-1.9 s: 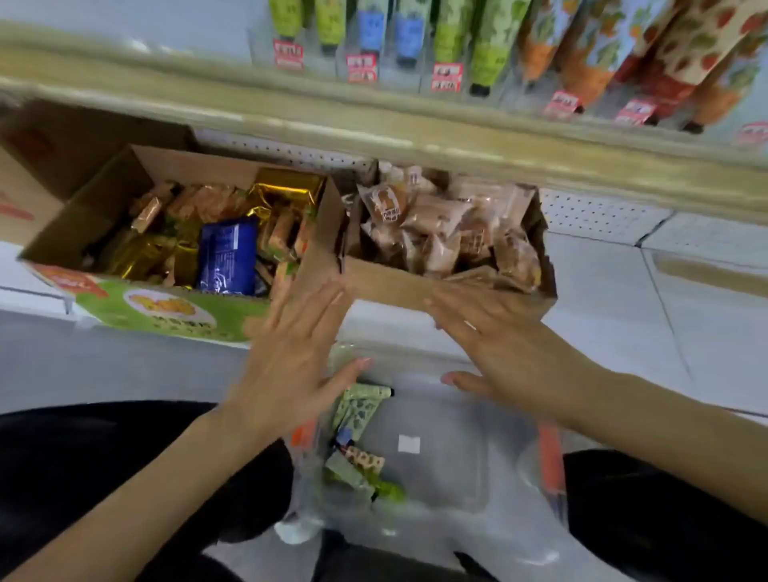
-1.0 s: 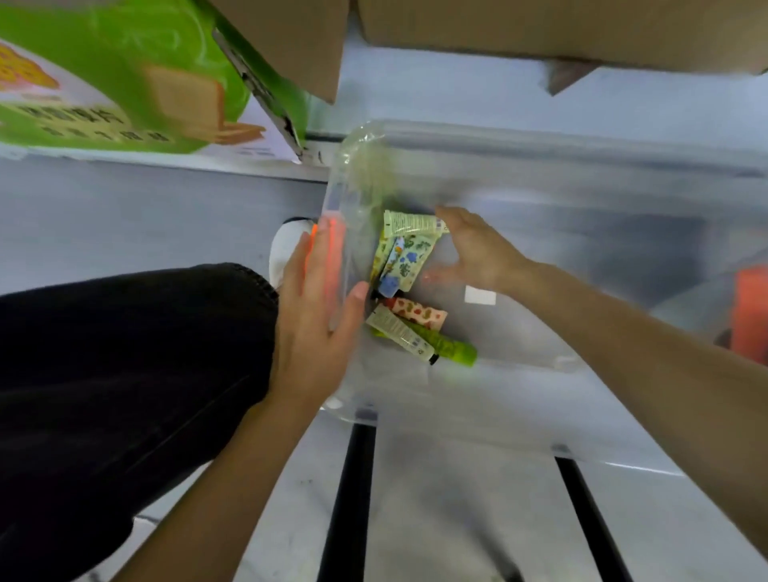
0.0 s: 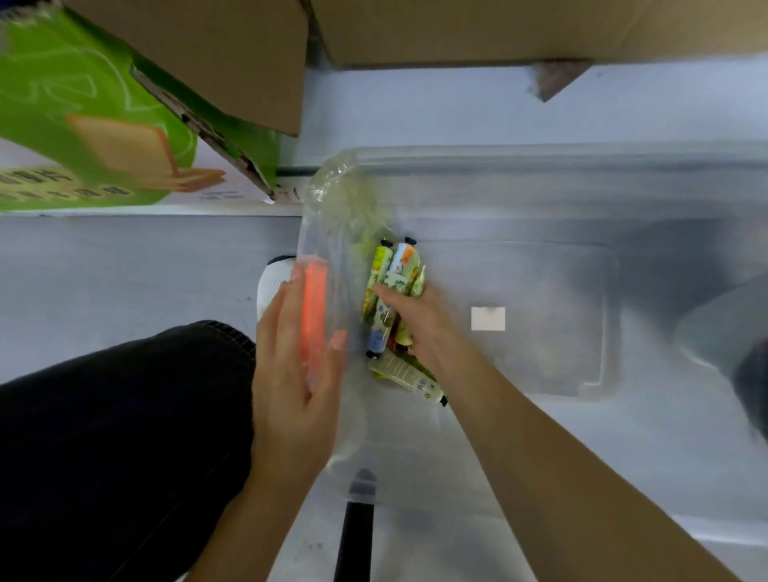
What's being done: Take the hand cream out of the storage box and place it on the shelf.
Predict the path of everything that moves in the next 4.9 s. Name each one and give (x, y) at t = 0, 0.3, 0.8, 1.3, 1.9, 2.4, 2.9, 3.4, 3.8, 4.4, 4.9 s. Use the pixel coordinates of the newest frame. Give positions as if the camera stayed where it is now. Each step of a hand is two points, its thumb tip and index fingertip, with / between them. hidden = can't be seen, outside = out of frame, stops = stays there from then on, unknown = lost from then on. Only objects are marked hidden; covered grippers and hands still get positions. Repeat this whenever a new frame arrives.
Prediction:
pale green leaf-print hand cream tube: (416, 288) (415, 281) (471, 284) hidden hidden hidden hidden hidden hidden hidden hidden
blue flower-print hand cream tube: (385, 317) (386, 313) (421, 359) hidden hidden hidden hidden hidden hidden hidden hidden
orange-print light blue hand cream tube: (401, 266) (397, 263) (414, 276) hidden hidden hidden hidden hidden hidden hidden hidden
left hand: (336, 332)/(297, 266) (333, 329)/(296, 266) (315, 293)/(284, 231) unknown
right hand: (367, 287)/(376, 284) (366, 281)/(374, 286) (398, 272)/(387, 282) unknown

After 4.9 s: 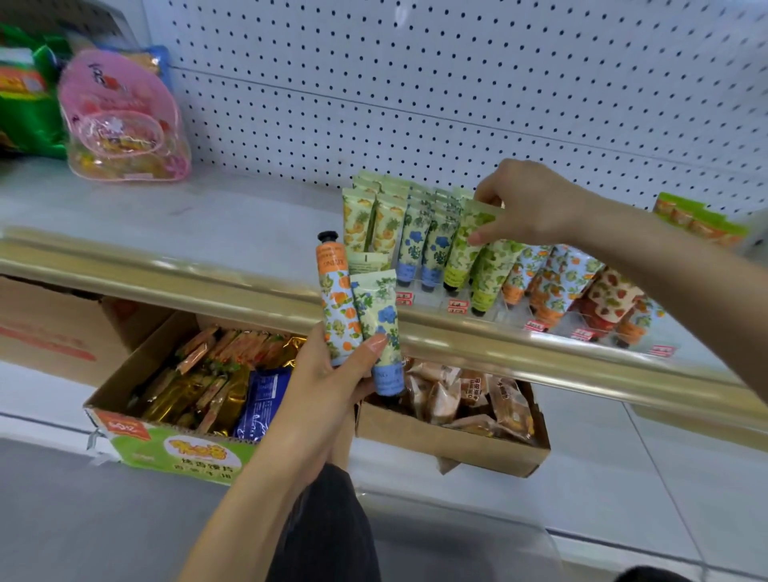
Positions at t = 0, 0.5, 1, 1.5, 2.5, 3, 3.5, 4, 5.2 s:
pale green leaf-print hand cream tube: (466, 247) (464, 261) (464, 270) stops
blue flower-print hand cream tube: (380, 330) (379, 331) (409, 332) (453, 328) (438, 262) stops
pineapple-print hand cream tube: (368, 263) (366, 267) (397, 262) (387, 296) (363, 306) (386, 305) (461, 323) (503, 331) (377, 249)
orange-print light blue hand cream tube: (338, 300) (338, 303) (367, 299) (350, 307) (319, 309) (341, 308) (404, 311) (429, 312) (243, 320)
left hand: (382, 341)/(375, 314) (381, 345)/(375, 316) (414, 345)/(401, 311) (395, 341)/(402, 322) (357, 336)/(362, 316) (379, 344)/(385, 317) (444, 344)/(456, 317) (475, 356)/(473, 321) (226, 333)/(249, 321)
right hand: (460, 237)/(487, 220) (461, 253)/(502, 233) (463, 214)/(462, 219) (457, 284)/(461, 282) (440, 233)/(454, 225) (436, 195)/(446, 202) (485, 306)/(465, 295) (515, 343)/(501, 293) (378, 228)/(398, 214)

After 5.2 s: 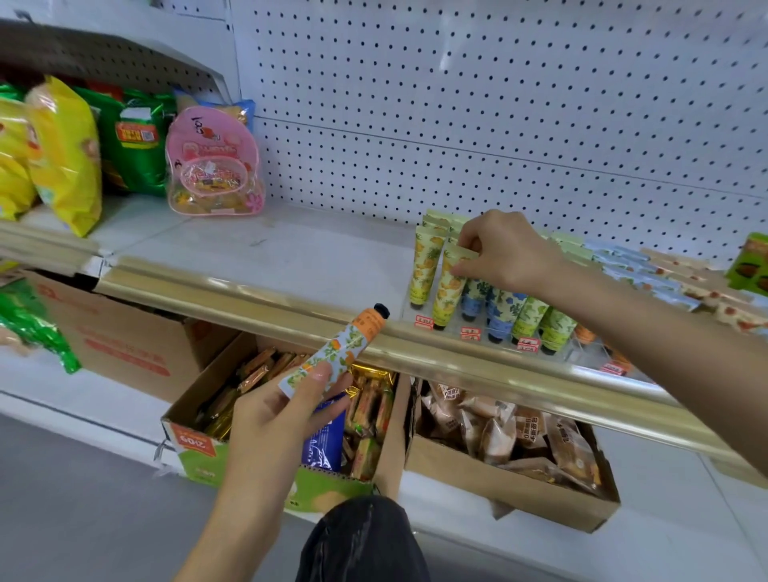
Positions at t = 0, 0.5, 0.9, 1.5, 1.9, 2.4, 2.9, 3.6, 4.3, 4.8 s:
orange-print light blue hand cream tube: (336, 353) (336, 376) (341, 374) (458, 412) (585, 474) (690, 326) (615, 315) (612, 325) (614, 325) hidden
left hand: (324, 365)/(338, 353) (323, 358)/(341, 381) (326, 356)/(345, 375) (466, 389)/(480, 392) (663, 447)/(631, 447) (628, 426)/(575, 378) (594, 427)/(555, 373) (596, 434)/(553, 384) outside/(519, 510) outside/(393, 569)
right hand: (452, 265)/(470, 252) (453, 264)/(479, 261) (456, 266)/(472, 251) (445, 316)/(444, 320) (598, 416)/(601, 411) (711, 295)/(725, 293) (626, 281)/(636, 281) (628, 288)/(633, 284) outside/(576, 515) outside

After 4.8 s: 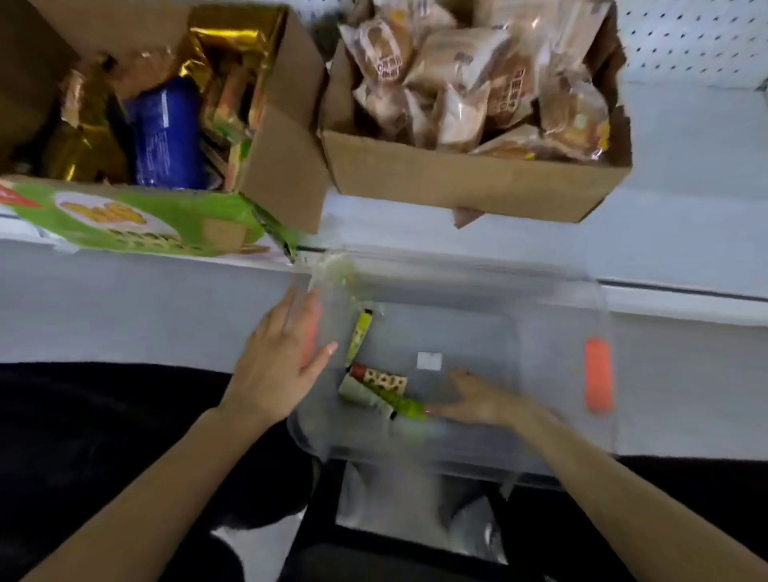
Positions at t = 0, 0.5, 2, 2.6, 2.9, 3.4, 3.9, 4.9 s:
strawberry-print hand cream tube: (379, 379) (379, 379) (415, 331) (385, 313) (382, 313) (396, 308) (521, 201) hidden
large bright green tube: (397, 401) hidden (419, 378) (363, 357) (364, 362) (378, 360) (466, 324) hidden
blue flower-print hand cream tube: (366, 396) (366, 396) (400, 351) (358, 341) (355, 347) (368, 345) (445, 286) hidden
pineapple-print hand cream tube: (359, 337) (359, 337) (359, 337) (359, 337) (346, 337) (354, 335) (432, 240) hidden
left hand: (336, 342)/(313, 287) (311, 362)/(290, 322) (304, 366)/(298, 332) (299, 363)/(296, 329) (301, 364)/(296, 330) (297, 359)/(284, 327) (433, 252)/(464, 320) unknown
right hand: (412, 408)/(437, 373) (350, 396)/(376, 370) (390, 349)/(395, 354) (352, 333)/(360, 333) (347, 339)/(357, 335) (353, 330)/(360, 330) (427, 261)/(435, 246) unknown

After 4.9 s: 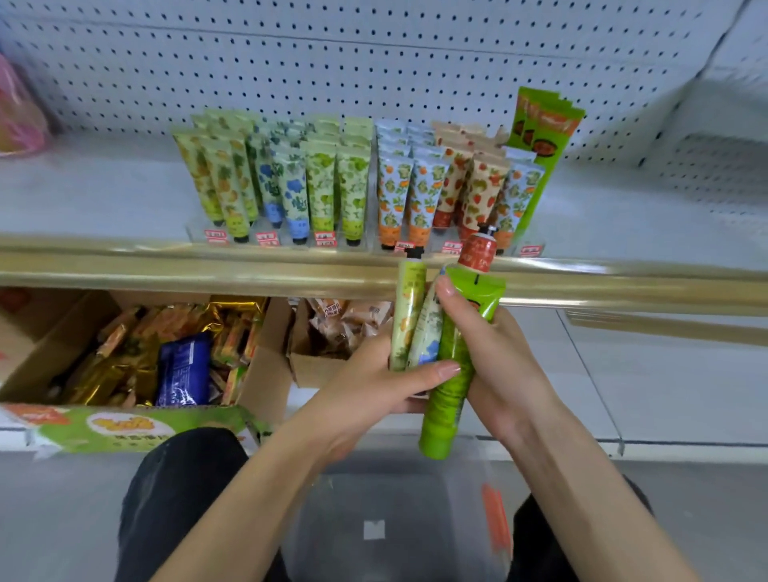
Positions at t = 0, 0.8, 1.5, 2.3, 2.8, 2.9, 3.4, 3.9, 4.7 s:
strawberry-print hand cream tube: (476, 254) (490, 252) (473, 145) (456, 200) stops
large bright green tube: (456, 362) (413, 341) (364, 237) (363, 227) (366, 233) (368, 239) (415, 273) (573, 224) (611, 167)
blue flower-print hand cream tube: (428, 326) (378, 305) (320, 202) (316, 187) (321, 194) (323, 201) (368, 227) (428, 214) (466, 216)
pineapple-print hand cream tube: (407, 310) (355, 294) (283, 184) (269, 150) (273, 161) (276, 168) (329, 195) (403, 176) (457, 183)
left hand: (452, 369)/(456, 340) (413, 352)/(423, 336) (367, 237)/(372, 214) (363, 224)/(371, 201) (367, 231)/(374, 209) (371, 236)/(375, 215) (415, 276)/(432, 258) (449, 232)/(446, 234) (485, 237)/(479, 228)
right hand: (437, 288)/(412, 294) (469, 267)/(456, 256) (469, 115)/(485, 110) (448, 174)/(467, 148) (450, 176)/(459, 148) (449, 160)/(457, 135) (384, 192)/(419, 220) (571, 133)/(525, 185) (612, 158)/(603, 156)

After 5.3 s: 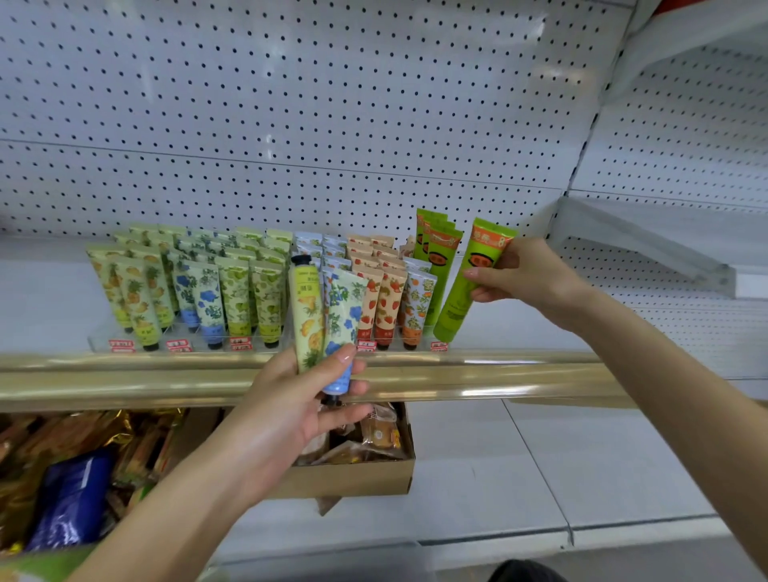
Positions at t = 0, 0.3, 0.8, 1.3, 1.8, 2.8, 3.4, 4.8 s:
large bright green tube: (470, 281) (459, 277) (452, 278) (446, 288) (430, 284) stops
blue flower-print hand cream tube: (342, 330) (347, 332) (339, 334) (334, 334) (344, 333) (190, 351) (161, 287) hidden
pineapple-print hand cream tube: (307, 314) (313, 316) (303, 319) (298, 319) (309, 319) (102, 352) (3, 403) (15, 402)
left hand: (355, 353)/(358, 339) (360, 351)/(364, 341) (351, 354)/(354, 343) (346, 354)/(350, 345) (354, 354)/(361, 344) (116, 372)/(164, 362) (15, 402)/(33, 401) (24, 412)/(37, 404)
right hand: (466, 276)/(465, 267) (461, 273)/(456, 266) (450, 270)/(451, 257) (448, 284)/(444, 278) (459, 281)/(468, 268) (191, 319)/(219, 316) (150, 264)/(186, 250) (41, 370)/(40, 352)

